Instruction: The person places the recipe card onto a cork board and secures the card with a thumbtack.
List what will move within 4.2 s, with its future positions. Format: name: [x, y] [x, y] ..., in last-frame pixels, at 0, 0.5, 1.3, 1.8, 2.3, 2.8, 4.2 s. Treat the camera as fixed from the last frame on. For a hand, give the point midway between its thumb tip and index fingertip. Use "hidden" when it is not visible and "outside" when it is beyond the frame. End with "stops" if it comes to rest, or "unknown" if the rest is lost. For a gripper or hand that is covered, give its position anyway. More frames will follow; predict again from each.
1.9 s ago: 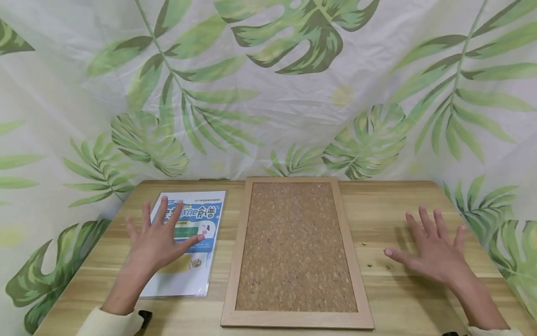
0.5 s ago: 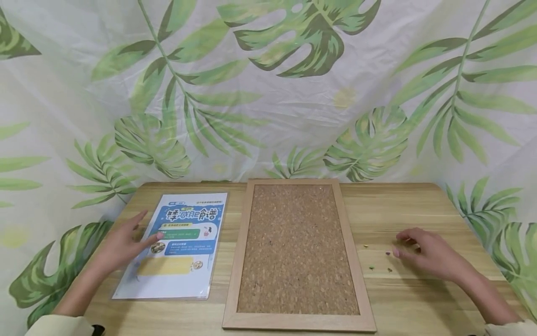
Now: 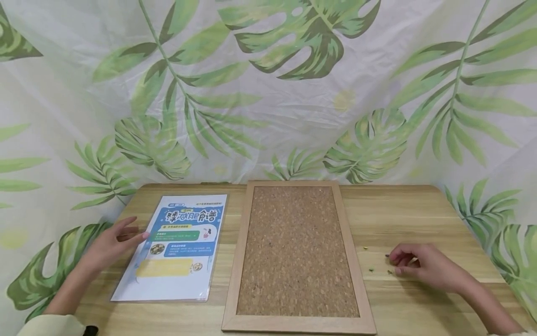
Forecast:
laminated recipe card: [175, 245] [175, 245] [178, 247] [188, 246] [183, 246] [175, 239] [209, 233]
left hand: [133, 225] [133, 230] [141, 236] [145, 232] [137, 230] [130, 219] [158, 206]

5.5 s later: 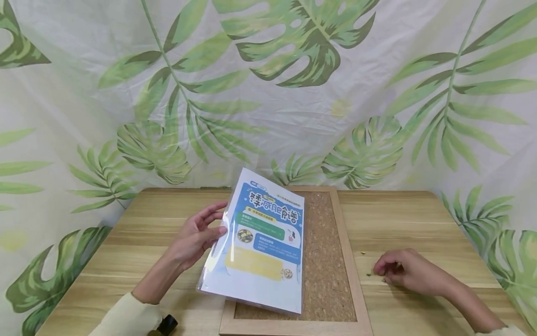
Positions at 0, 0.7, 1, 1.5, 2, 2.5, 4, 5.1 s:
laminated recipe card: [261, 242] [274, 244] [280, 248] [285, 250] [291, 251] [291, 251] [294, 253] [296, 252]
pale thumbtack: hidden hidden hidden hidden [369, 263] [345, 246] [293, 210] [273, 205]
left hand: [218, 215] [229, 223] [234, 231] [239, 235] [246, 236] [246, 235] [248, 249] [249, 238]
right hand: [368, 274] [369, 281] [367, 280] [366, 277] [357, 264] [335, 247] [282, 211] [264, 204]

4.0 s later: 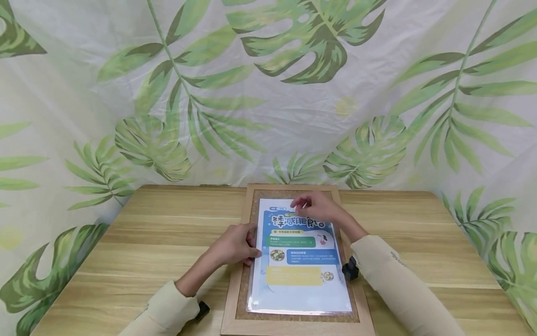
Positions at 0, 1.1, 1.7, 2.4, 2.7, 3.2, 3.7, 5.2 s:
pale thumbtack: [294, 209] [274, 204] [267, 201] [264, 198] stops
right hand: [284, 210] [265, 203] [258, 202] [254, 198] stops

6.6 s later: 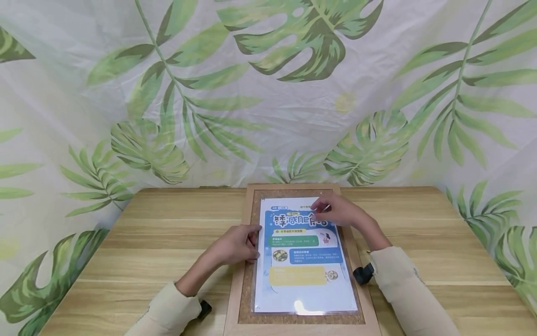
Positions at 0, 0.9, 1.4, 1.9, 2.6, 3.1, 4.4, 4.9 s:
yellow thumbtack: [368, 251] [368, 251] [368, 251] [368, 251] [364, 254] [361, 254] [360, 232] [352, 220]
right hand: [302, 213] [331, 229] [350, 240] [355, 244] [351, 255] [349, 255] [348, 233] [341, 220]

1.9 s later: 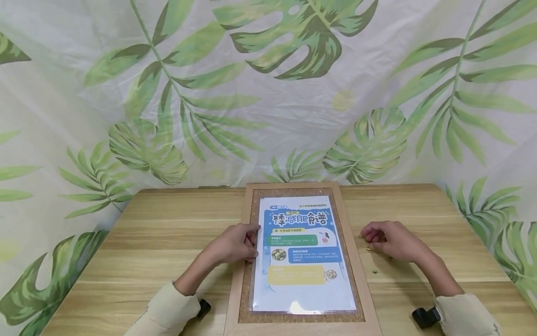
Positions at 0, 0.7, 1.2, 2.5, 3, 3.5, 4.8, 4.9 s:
yellow thumbtack: [369, 249] [363, 252] [361, 252] [359, 230] [351, 218] [343, 211] [329, 206] [328, 205]
right hand: [354, 242] [351, 253] [349, 253] [348, 231] [340, 218] [331, 211] [318, 207] [318, 206]

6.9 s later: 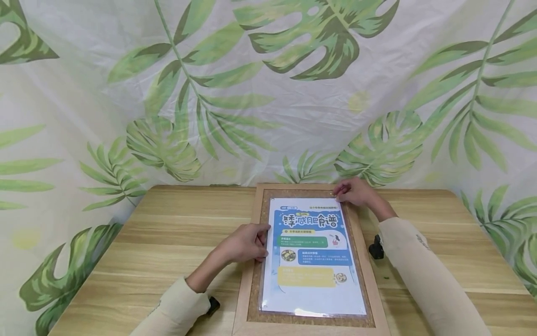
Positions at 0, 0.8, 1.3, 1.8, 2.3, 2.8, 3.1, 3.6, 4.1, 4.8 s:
right hand: [325, 195] [326, 194] [330, 200] [335, 209] [340, 220] [349, 231] [357, 244] [363, 257] [370, 269] [373, 282]

